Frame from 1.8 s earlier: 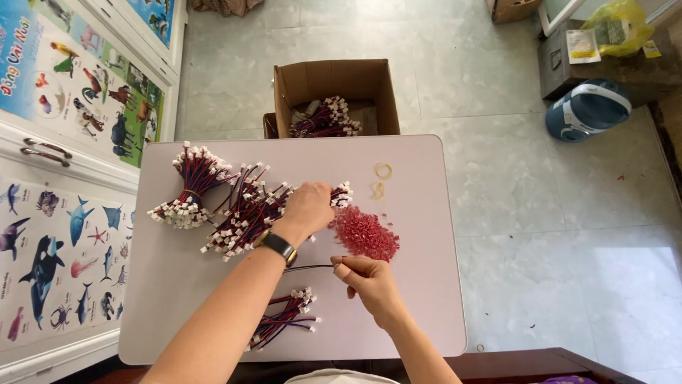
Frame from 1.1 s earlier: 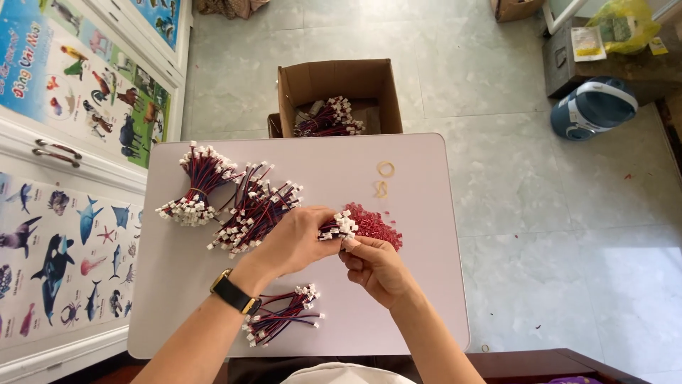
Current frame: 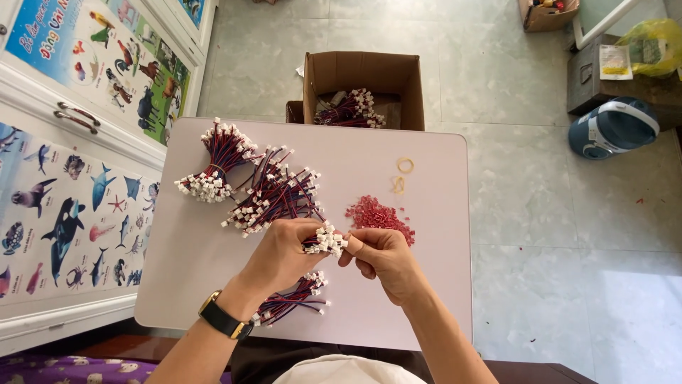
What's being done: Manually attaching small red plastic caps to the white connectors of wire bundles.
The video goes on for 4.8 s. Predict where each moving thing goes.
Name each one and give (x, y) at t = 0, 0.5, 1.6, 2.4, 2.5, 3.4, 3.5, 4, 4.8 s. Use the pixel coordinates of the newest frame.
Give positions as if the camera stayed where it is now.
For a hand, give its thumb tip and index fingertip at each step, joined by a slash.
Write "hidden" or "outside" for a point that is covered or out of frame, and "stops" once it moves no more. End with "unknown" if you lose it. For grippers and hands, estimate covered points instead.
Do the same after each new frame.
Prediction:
thick bundle of red and blue wires with white connectors: (312, 243) (294, 244) (282, 220) (393, 200) (394, 199) (328, 246) (326, 246) (314, 248) (310, 224)
single wire with white connectors: hidden hidden (294, 244) (368, 258) (369, 255) hidden hidden hidden hidden
left hand: (336, 246)/(333, 251) (320, 264)/(319, 247) (305, 224)/(301, 232) (409, 204)/(405, 203) (412, 200)/(406, 202) (350, 250)/(344, 249) (343, 247)/(341, 250) (334, 250)/(336, 252) (341, 235)/(330, 231)
right hand: (345, 237)/(341, 242) (322, 254)/(314, 251) (297, 237)/(299, 236) (377, 276)/(377, 264) (384, 269)/(375, 260) (356, 247)/(353, 244) (354, 244)/(350, 242) (346, 248)/(345, 244) (337, 231)/(338, 234)

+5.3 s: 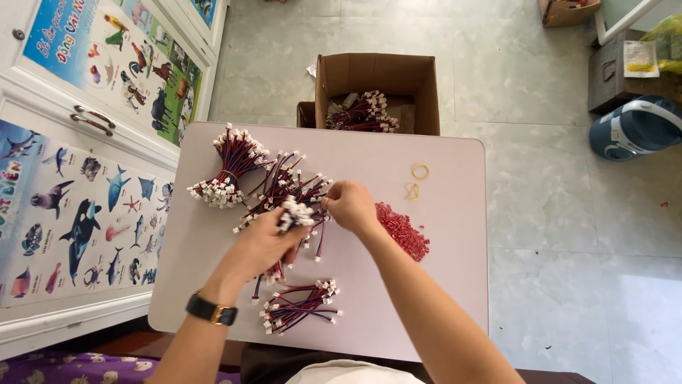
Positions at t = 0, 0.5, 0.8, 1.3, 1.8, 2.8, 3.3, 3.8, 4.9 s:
thick bundle of red and blue wires with white connectors: (287, 227) (347, 236) (354, 234) (319, 222) (316, 228) (315, 239) (308, 238) (302, 231) (217, 276)
loose pile of red and blue wires with white connectors: (282, 192) (282, 192) (282, 192) (282, 192) (282, 192) (282, 192) (282, 192) (282, 192) (293, 221)
single wire with white connectors: (322, 229) (323, 199) (338, 191) (339, 237) (335, 243) (328, 253) (322, 254) hidden hidden
left hand: (309, 230)/(304, 238) (367, 239)/(364, 229) (374, 240)/(368, 234) (355, 229)/(338, 229) (346, 238)/(333, 247) (339, 243)/(343, 241) (327, 243)/(336, 242) (337, 248)/(323, 248) (232, 278)/(217, 275)
right hand: (322, 203)/(328, 203) (332, 188)/(333, 179) (361, 187)/(355, 173) (350, 230)/(350, 228) (357, 229)/(349, 229) (352, 233)/(347, 238) (349, 230)/(344, 235) (324, 235)/(323, 237) (305, 261)/(296, 214)

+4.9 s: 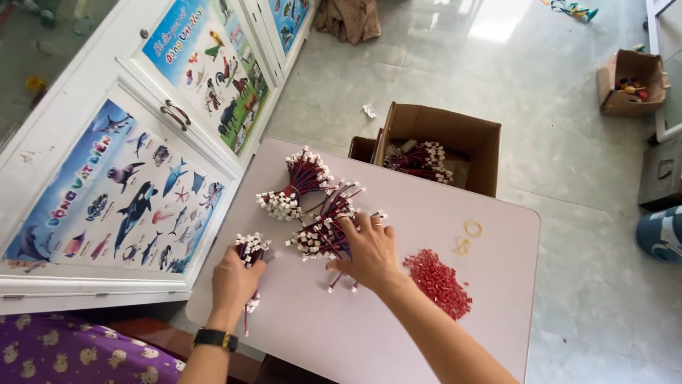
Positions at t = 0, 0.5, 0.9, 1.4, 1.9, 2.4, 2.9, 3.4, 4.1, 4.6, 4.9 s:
thick bundle of red and blue wires with white connectors: (250, 261) (258, 259) (253, 244) stops
loose pile of red and blue wires with white connectors: (328, 226) (326, 223) (343, 221) (349, 245) (344, 233) stops
thin bunch of red and blue wires with white connectors: hidden hidden hidden hidden (400, 317) (402, 348) (420, 324) (401, 324) (400, 312) (304, 267) (318, 271)
left hand: (266, 265)/(253, 260) (281, 255)/(244, 242) (342, 219)/(330, 193) (356, 222)/(359, 221) (436, 300)/(449, 267) (430, 304)/(427, 304) (427, 308)/(424, 309) (404, 320)/(410, 320) (403, 313)/(413, 311) (326, 274)/(329, 271) (336, 275)/(339, 275)
right hand: (338, 265)/(340, 219) (355, 250)/(347, 223) (363, 274)/(376, 262) (395, 269)/(392, 254) (425, 342)/(411, 331) (431, 360)/(427, 351) (433, 322)/(422, 319) (412, 324)/(401, 320) (412, 311)/(402, 316) (364, 275)/(368, 276) (353, 279)/(358, 281)

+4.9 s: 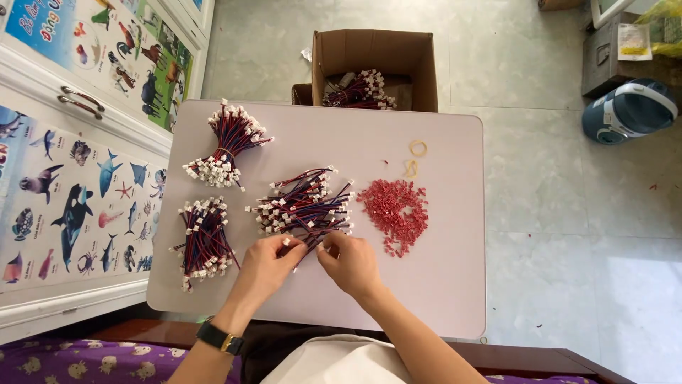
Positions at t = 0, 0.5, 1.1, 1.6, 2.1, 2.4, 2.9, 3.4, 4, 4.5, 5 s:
thin bunch of red and blue wires with white connectors: (281, 252) (329, 267) (385, 248) (383, 260) (387, 271) (379, 267) (327, 253) (342, 244) (398, 246) (392, 265) (385, 261)
single wire with white connectors: (307, 253) (356, 269) (400, 275) (409, 270) (410, 270) (407, 264) hidden hidden hidden hidden hidden
single wire with white connectors: hidden hidden hidden hidden hidden hidden (355, 218) (359, 267) (405, 315) (409, 276) (411, 273)
left hand: (301, 251)/(305, 250) (347, 271)/(350, 276) (399, 247)/(401, 248) (417, 271)/(417, 265) (408, 274)/(417, 269) (408, 273)/(417, 264) (333, 243)/(342, 253) (369, 245)/(371, 257) (407, 252)/(410, 250) (407, 277)/(413, 271) (413, 270)/(419, 266)
right hand: (322, 251)/(328, 251) (377, 267)/(368, 266) (418, 279)/(411, 272) (416, 269)/(407, 270) (417, 269)/(408, 273) (414, 265)/(404, 269) (371, 228)/(374, 222) (378, 257)/(378, 247) (424, 291)/(421, 284) (418, 279)/(423, 260) (420, 269)/(407, 268)

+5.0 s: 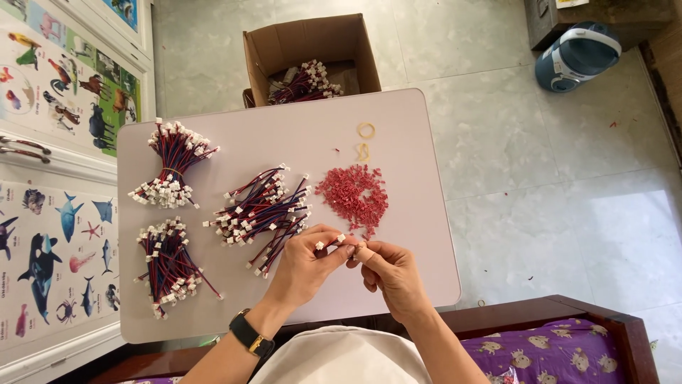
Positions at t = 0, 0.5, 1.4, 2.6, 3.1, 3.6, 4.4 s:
thin bunch of red and blue wires with white connectors: (323, 250) (322, 251) (320, 251) (295, 259) (343, 243) (334, 248) (324, 251)
single wire with white connectors: hidden hidden hidden (290, 218) (408, 272) (341, 280) (355, 284)
left hand: (352, 252)/(357, 247) (344, 259)/(348, 250) (342, 251)/(342, 251) (308, 267)/(308, 269) (364, 245)/(369, 238) (359, 247)/(361, 244) (354, 256)/(355, 250)
right hand: (363, 249)/(352, 251) (360, 250)/(367, 232) (353, 244)/(343, 247) (311, 212)/(306, 207) (432, 249)/(429, 241) (367, 244)/(360, 248) (362, 245)/(356, 242)

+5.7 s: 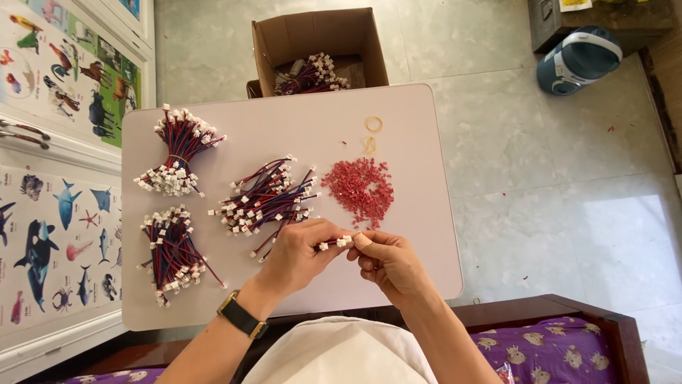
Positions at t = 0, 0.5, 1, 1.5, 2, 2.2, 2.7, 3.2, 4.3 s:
thin bunch of red and blue wires with white connectors: (325, 246) (295, 239) (276, 224) (247, 205) (306, 228) (338, 224) (346, 232) (326, 225) (316, 242)
single wire with white connectors: (353, 244) (316, 239) hidden hidden hidden hidden hidden hidden hidden
single wire with white connectors: hidden hidden (301, 185) (288, 186) (336, 217) (387, 247) (343, 260) (356, 239) (341, 237)
left hand: (346, 245)/(349, 242) (315, 247)/(311, 261) (290, 228)/(289, 224) (260, 202)/(256, 199) (327, 232)/(329, 226) (352, 229)/(347, 227) (363, 233)/(359, 234) (357, 234)/(356, 231) (338, 241)/(342, 236)
right hand: (358, 236)/(352, 239) (320, 235)/(320, 241) (316, 171)/(310, 168) (307, 177)/(306, 175) (385, 196)/(377, 200) (435, 231)/(424, 230) (369, 234)/(363, 239) (365, 236)/(358, 231) (352, 231)/(347, 237)

